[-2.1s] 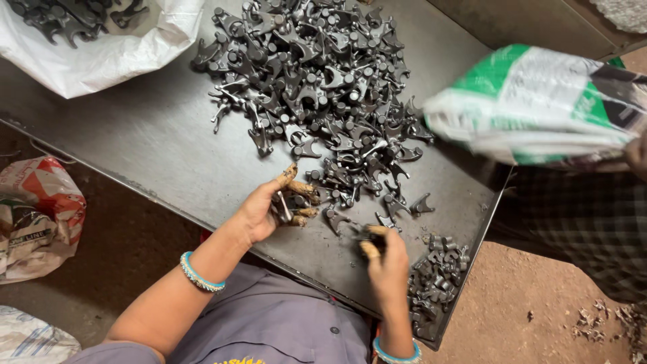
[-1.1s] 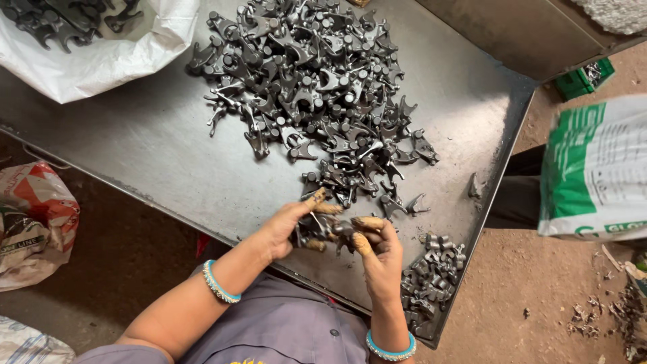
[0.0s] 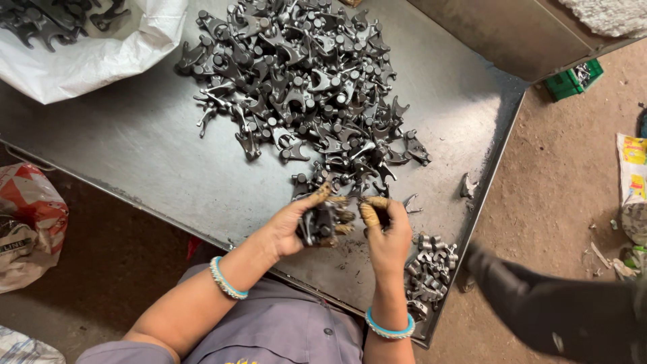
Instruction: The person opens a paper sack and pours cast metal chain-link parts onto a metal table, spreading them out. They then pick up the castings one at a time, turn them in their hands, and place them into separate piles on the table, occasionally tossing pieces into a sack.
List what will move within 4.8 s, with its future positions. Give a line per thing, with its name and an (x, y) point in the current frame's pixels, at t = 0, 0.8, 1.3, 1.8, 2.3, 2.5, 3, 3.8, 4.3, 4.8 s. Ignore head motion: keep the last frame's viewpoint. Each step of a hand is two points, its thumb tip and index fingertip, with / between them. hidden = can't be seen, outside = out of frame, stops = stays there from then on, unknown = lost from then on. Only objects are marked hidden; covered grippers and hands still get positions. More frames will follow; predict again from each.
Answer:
handful of forked metal castings: (319, 222) (320, 231) outside hidden hidden hidden hidden hidden hidden hidden
handful of forked metal castings: hidden hidden hidden hidden hidden hidden (311, 204) (333, 222) (339, 219) (348, 227)
forked metal casting: hidden hidden hidden (343, 223) (367, 232) (355, 220) hidden hidden hidden hidden
forked metal casting: hidden hidden hidden hidden hidden hidden hidden (387, 197) (399, 206) hidden
left hand: (320, 188)/(342, 199) (317, 197)/(337, 200) outside (334, 165)/(332, 160) (355, 214)/(359, 202) (344, 199)/(353, 203) (305, 176)/(336, 193) (329, 196)/(343, 202) (335, 196)/(348, 195) (344, 196)/(365, 210)
right hand: (360, 211)/(364, 204) (355, 218)/(366, 209) (343, 208)/(353, 192) (343, 225)/(345, 212) (380, 233)/(369, 229) (359, 232)/(367, 220) (350, 222)/(366, 206) (380, 205)/(395, 191) (418, 212)/(406, 209) (385, 225)/(399, 214)

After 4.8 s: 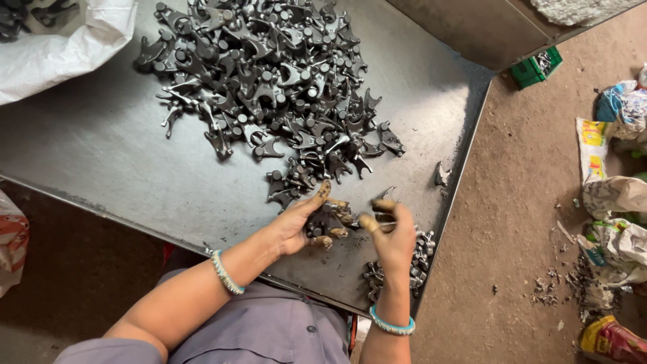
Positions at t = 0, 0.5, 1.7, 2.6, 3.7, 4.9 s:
handful of forked metal castings: (327, 221) (310, 213) (279, 205) (233, 152) hidden hidden
left hand: (321, 191)/(342, 203) (302, 185)/(324, 196) (270, 170)/(298, 180) (211, 121)/(241, 128) (265, 182)/(266, 174) (299, 191)/(319, 209)
right hand: (363, 217)/(376, 205) (390, 217)/(384, 217) (330, 226)/(346, 199) (367, 174)/(369, 169) (300, 189)/(289, 167) (360, 222)/(360, 200)

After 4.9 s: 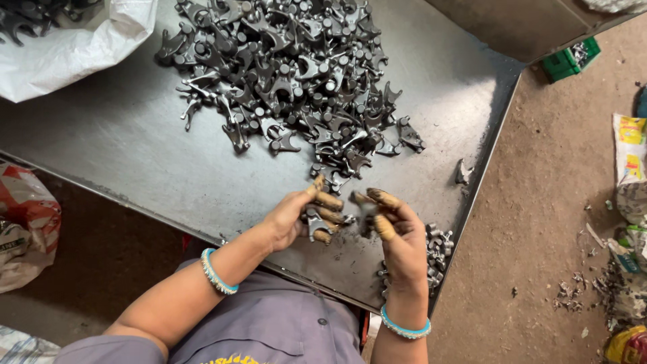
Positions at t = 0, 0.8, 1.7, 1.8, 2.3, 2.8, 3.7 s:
handful of forked metal castings: (319, 222) (314, 212) (308, 227) (313, 230) (279, 206) (306, 224) (308, 229)
left hand: (315, 185)/(335, 204) (311, 187)/(326, 198) (319, 200)/(330, 199) (324, 199)/(336, 204) (286, 169)/(309, 182) (310, 184)/(335, 197) (319, 195)/(335, 197)
right hand: (376, 219)/(377, 197) (404, 222)/(394, 222) (390, 225)/(385, 217) (391, 226)/(388, 218) (343, 225)/(346, 205) (366, 205)/(361, 198) (389, 211)/(377, 206)

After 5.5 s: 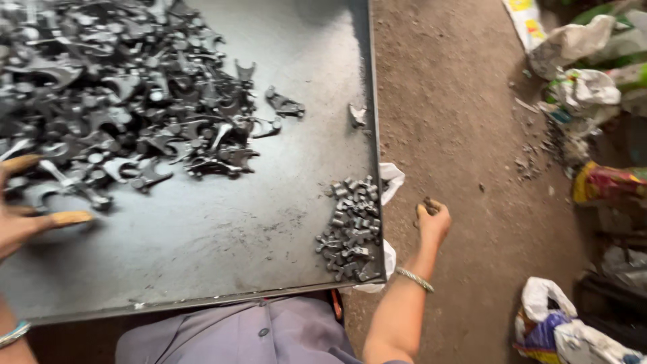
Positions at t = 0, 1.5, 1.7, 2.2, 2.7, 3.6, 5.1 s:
handful of forked metal castings: hidden hidden hidden hidden (209, 223) (216, 230) (187, 224)
left hand: (89, 223)/(37, 163) (232, 206)/(219, 183) (234, 215)/(226, 199) (213, 220)/(217, 212) (208, 208)/(221, 206) (200, 198)/(234, 200) (165, 201)/(184, 195)
right hand: (418, 192)/(433, 186) (264, 228)/(289, 206) (284, 216)/(299, 204) (273, 219)/(288, 202) (297, 196)/(293, 189) (282, 201)/(283, 191) (264, 208)/(268, 187)

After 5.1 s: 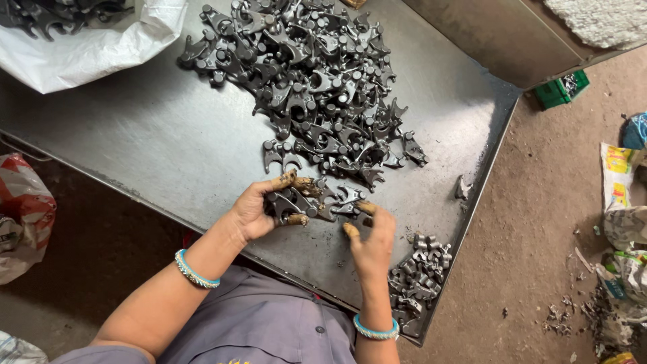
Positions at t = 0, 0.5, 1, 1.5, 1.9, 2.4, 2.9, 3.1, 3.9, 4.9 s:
white woven sack of castings: (81, 36) (81, 36) (81, 36) (81, 36) (81, 36) outside (94, 15) (121, 47) stops
handful of forked metal castings: (289, 204) (309, 227) (286, 211) (316, 225) (128, 10) hidden hidden hidden hidden hidden
handful of forked metal castings: hidden hidden hidden hidden hidden hidden hidden hidden (309, 213) (314, 236)
forked metal casting: hidden hidden hidden hidden hidden (324, 182) (356, 188) (367, 202) hidden hidden
left hand: (285, 178)/(299, 180) (310, 200)/(331, 199) (284, 179)/(304, 182) (319, 214)/(333, 202) (112, 1)/outside (114, 50)/(82, 7) (168, 83)/(167, 79) (265, 149)/(251, 133) (305, 186)/(318, 196) (327, 207)/(329, 217)
right hand: (349, 225)/(364, 211) (363, 221)/(362, 211) (365, 216)/(372, 205) (342, 217)/(346, 210) (319, 194)/(332, 170) (323, 188)/(327, 176) (354, 189)/(363, 180) (377, 199)/(379, 190) (338, 202)/(343, 189) (366, 237)/(370, 218)

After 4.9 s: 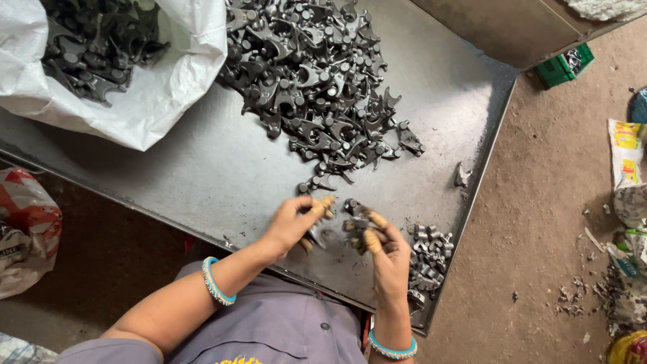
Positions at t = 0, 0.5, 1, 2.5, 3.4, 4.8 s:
handful of forked metal castings: (313, 233) (290, 212) (315, 222) (307, 210) (312, 223) hidden
left hand: (325, 203)/(327, 213) (290, 189)/(304, 197) (312, 190)/(331, 201) (307, 189)/(323, 199) (316, 192)/(336, 203) (296, 179)/(299, 180)
right hand: (365, 231)/(369, 212) (369, 214)/(376, 200) (350, 195)/(356, 180) (386, 219)/(378, 217) (375, 218)/(371, 205) (324, 179)/(341, 163)

